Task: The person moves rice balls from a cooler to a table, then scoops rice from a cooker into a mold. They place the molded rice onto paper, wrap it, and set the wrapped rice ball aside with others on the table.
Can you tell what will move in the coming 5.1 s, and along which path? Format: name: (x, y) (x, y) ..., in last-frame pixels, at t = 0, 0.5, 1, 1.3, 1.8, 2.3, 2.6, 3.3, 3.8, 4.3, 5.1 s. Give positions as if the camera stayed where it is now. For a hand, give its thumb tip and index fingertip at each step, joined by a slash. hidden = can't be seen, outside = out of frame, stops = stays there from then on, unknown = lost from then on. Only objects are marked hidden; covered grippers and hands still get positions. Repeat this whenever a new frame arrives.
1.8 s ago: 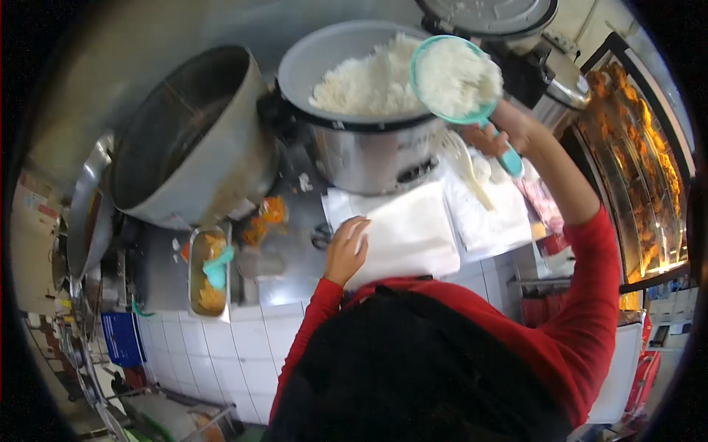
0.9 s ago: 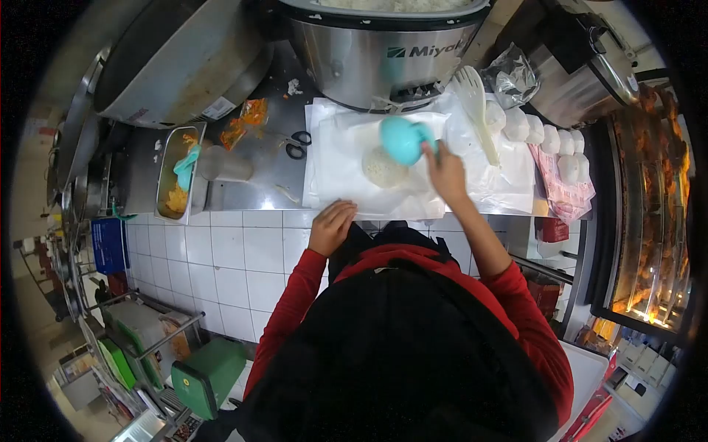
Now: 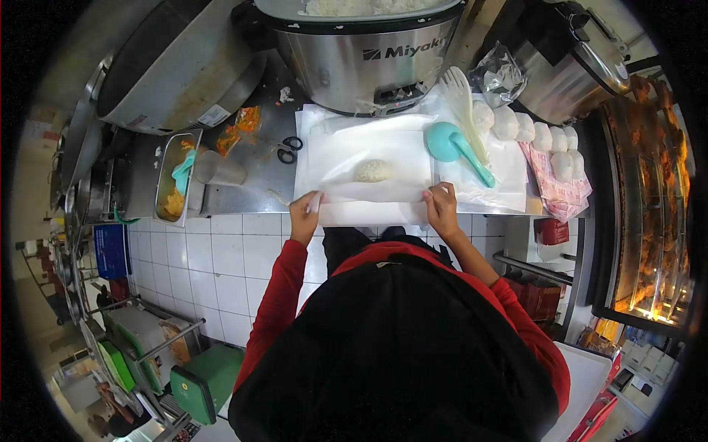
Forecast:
white wrapping paper sheet: (374, 179) (371, 173) (365, 176) (371, 174) (376, 176) (376, 174) (379, 173) (378, 174) (398, 172) (426, 219) (548, 157)
left hand: (318, 197)/(322, 193) (377, 215)/(391, 197) (380, 202)/(394, 184) (376, 203)/(390, 191) (358, 180)/(370, 161) (355, 179)/(351, 176) (361, 174)/(358, 146) (362, 178)/(352, 155) (383, 198)/(382, 171) (414, 211)/(415, 195) (384, 169)/(381, 150)
right hand: (422, 192)/(424, 197) (396, 146)/(394, 128) (397, 169)/(397, 166) (399, 193)/(397, 188) (397, 194)/(397, 183) (401, 188)/(404, 182) (400, 182)/(414, 167) (397, 193)/(397, 186) (384, 181)/(399, 160) (423, 215)/(402, 199) (537, 159)/(556, 156)

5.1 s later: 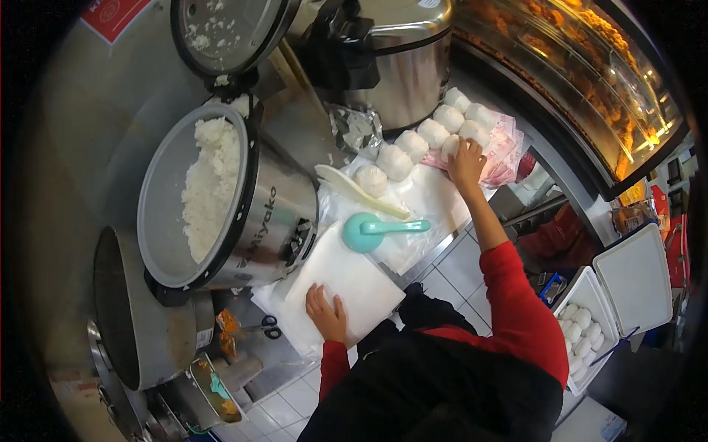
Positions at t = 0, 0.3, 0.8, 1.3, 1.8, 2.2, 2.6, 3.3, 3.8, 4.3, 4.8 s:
teal plastic rice mold scoop: (372, 231) (368, 233) (178, 183) (216, 172) (233, 204) (234, 226) (227, 215) (361, 290) (336, 297) (369, 221) (370, 225)
molded portion of white rice: hidden hidden hidden hidden hidden (213, 250) (198, 243) (340, 298) (333, 303) (325, 308) (325, 308)
left hand: (337, 298)/(323, 287) (324, 302)/(316, 295) (180, 303)/(161, 303) (188, 296)/(166, 298) (184, 297)/(163, 298) (180, 297)/(161, 299) (180, 298)/(161, 299) (326, 353)/(318, 330) (329, 356)/(328, 352) (339, 355)/(333, 348) (340, 357)/(333, 347)
right hand: (443, 161)/(455, 141) (378, 246)/(368, 224) (157, 183)/(167, 169) (200, 174)/(208, 169) (211, 208)/(219, 200) (192, 233)/(206, 228) (193, 228)/(196, 224) (349, 294)/(351, 311) (324, 309)/(329, 298) (361, 253)/(363, 234) (383, 315)/(372, 313)

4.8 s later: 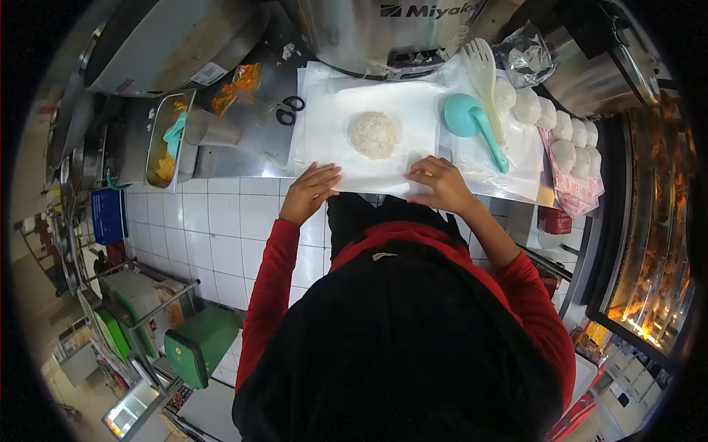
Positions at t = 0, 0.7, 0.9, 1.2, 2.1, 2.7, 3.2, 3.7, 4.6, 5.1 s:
left hand: (337, 193)/(342, 178) (337, 189)/(338, 187) (336, 188)/(336, 182) (329, 172)/(328, 167) (327, 174)/(331, 167) (348, 157)/(348, 144) (377, 165)/(400, 151) (375, 151)/(389, 131) (373, 120)/(386, 102) (386, 154)/(398, 138)
right hand: (417, 192)/(412, 180) (421, 194)/(424, 186) (419, 182)/(425, 177) (421, 153)/(426, 153) (421, 170)/(417, 163) (419, 151)/(426, 150) (395, 111)/(396, 100) (389, 124)/(396, 120) (398, 137)/(398, 135) (402, 123)/(398, 118)

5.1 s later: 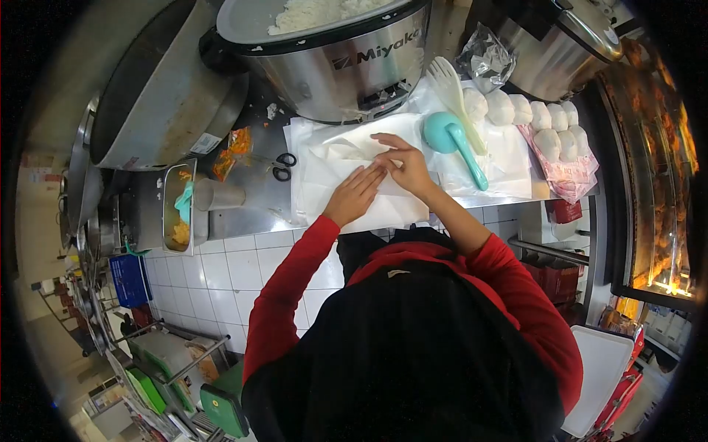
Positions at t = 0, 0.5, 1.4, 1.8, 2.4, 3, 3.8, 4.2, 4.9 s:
white wrapping paper sheet: (365, 168) (362, 172) (362, 174) (362, 173) (362, 180) (365, 177) (363, 175) (361, 182) (398, 227)
left hand: (376, 191)/(383, 174) (355, 179)/(370, 175) (340, 168)/(347, 160) (337, 176)/(341, 166) (342, 186)/(346, 166) (341, 183)/(333, 165) (340, 192)/(337, 179) (346, 198)/(356, 175) (395, 234)/(385, 224)
right hand: (383, 160)/(378, 156) (381, 176)/(375, 170) (386, 187)/(386, 183) (386, 190)/(382, 183) (386, 191)/(382, 179) (384, 184)/(393, 172) (377, 195)/(377, 192) (367, 200)/(380, 174) (386, 261)/(376, 213)

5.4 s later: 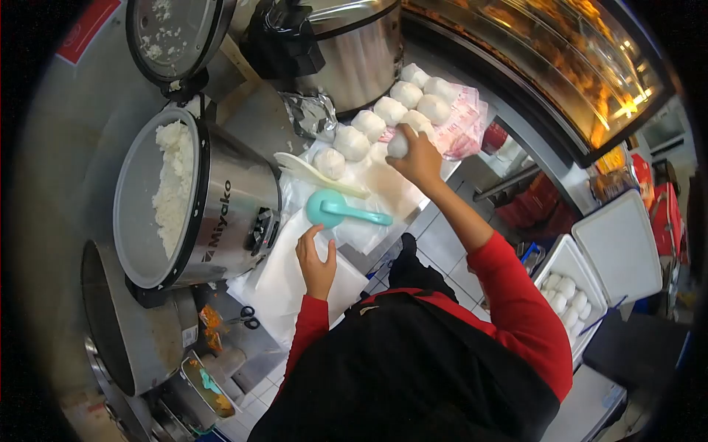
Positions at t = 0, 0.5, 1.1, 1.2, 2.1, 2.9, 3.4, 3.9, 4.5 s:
teal plastic rice mold scoop: (334, 209) (334, 209) (338, 185) (344, 145) (177, 217) (193, 235) (188, 208) (189, 226) (158, 174)
molded portion of white rice: hidden hidden hidden hidden hidden (166, 263) (166, 262) (167, 261) (125, 220)
left hand: (330, 243)/(318, 227) (316, 271)/(291, 265) (296, 282)/(275, 274) (264, 295)/(242, 291) (175, 302)/(154, 306) (158, 300)/(145, 304) (155, 304)/(145, 305) (155, 303)/(143, 306) (232, 329)/(220, 319)
right hand: (389, 170)/(394, 137) (390, 151)/(394, 131) (353, 195)/(355, 189) (347, 165)/(347, 168) (153, 217)/(166, 206) (160, 238)/(181, 231) (154, 222)/(171, 203) (161, 238)/(176, 230) (145, 206)/(159, 210)

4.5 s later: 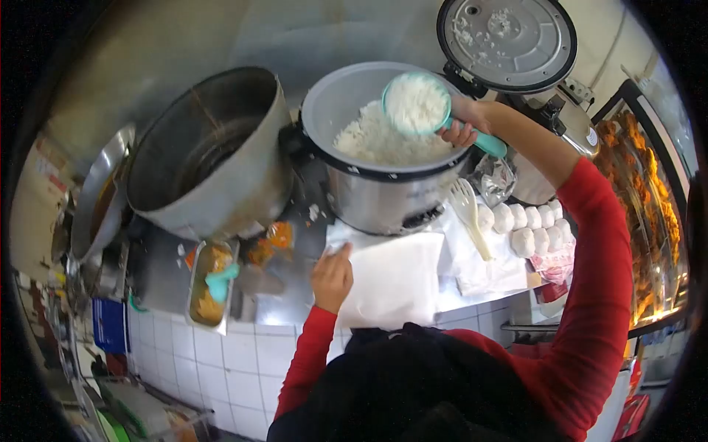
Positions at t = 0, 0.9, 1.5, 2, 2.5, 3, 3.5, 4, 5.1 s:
teal plastic rice mold scoop: (425, 108) (389, 284) (453, 243) stops
molded portion of white rice: (417, 104) (399, 232) (388, 286) (388, 286) (388, 286) (388, 286) hidden hidden hidden
left hand: (347, 261)/(350, 245) (378, 330)/(378, 314) (367, 304)/(365, 301) (355, 301)/(353, 295) (354, 269)/(353, 269) (355, 278)/(351, 266) (380, 309)/(399, 305) (380, 308)/(390, 306) (360, 281)/(362, 270)
right hand: (425, 116)/(444, 134) (402, 284)/(412, 276) (447, 271)/(465, 249) (436, 297)/(433, 302) (413, 311)/(417, 307) (417, 295)/(419, 289) (404, 265)/(404, 264) (400, 304)/(397, 295) (404, 302)/(415, 300)

